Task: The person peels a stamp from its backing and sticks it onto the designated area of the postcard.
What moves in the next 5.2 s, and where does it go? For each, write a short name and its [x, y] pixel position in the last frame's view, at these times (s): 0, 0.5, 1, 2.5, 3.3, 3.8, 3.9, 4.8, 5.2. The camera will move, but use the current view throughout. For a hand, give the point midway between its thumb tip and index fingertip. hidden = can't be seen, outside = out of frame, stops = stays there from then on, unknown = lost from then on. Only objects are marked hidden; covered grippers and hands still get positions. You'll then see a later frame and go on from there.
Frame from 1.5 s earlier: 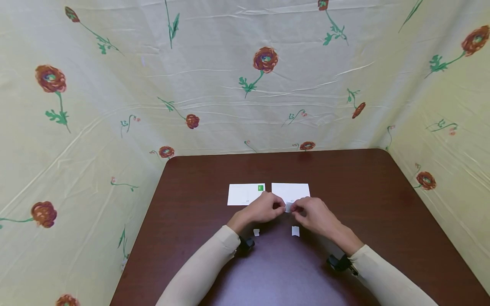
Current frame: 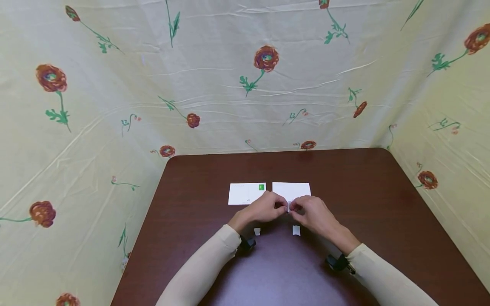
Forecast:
blue stamp with white back: [289, 207] [289, 206] [290, 205] [295, 196] [299, 183] [303, 179] [303, 179] [305, 184] [304, 185]
left hand: [280, 210] [280, 208] [279, 202] [283, 192] [288, 178] [293, 175] [293, 175] [294, 180] [294, 181]
right hand: [282, 211] [284, 208] [286, 206] [291, 192] [296, 179] [300, 175] [300, 175] [302, 181] [301, 182]

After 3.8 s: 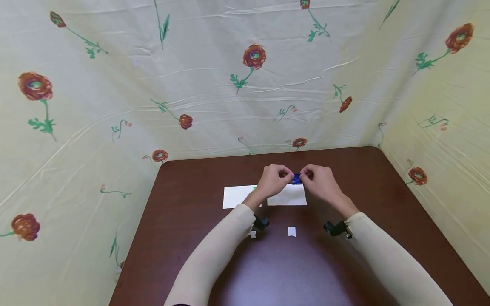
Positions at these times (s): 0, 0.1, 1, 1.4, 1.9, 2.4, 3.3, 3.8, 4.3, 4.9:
left hand: [286, 175] [286, 175] [288, 181] [288, 182] [287, 182] [288, 183] [286, 184] [286, 183] [288, 185] [289, 187]
right hand: [293, 176] [293, 175] [295, 181] [295, 182] [295, 183] [295, 184] stops

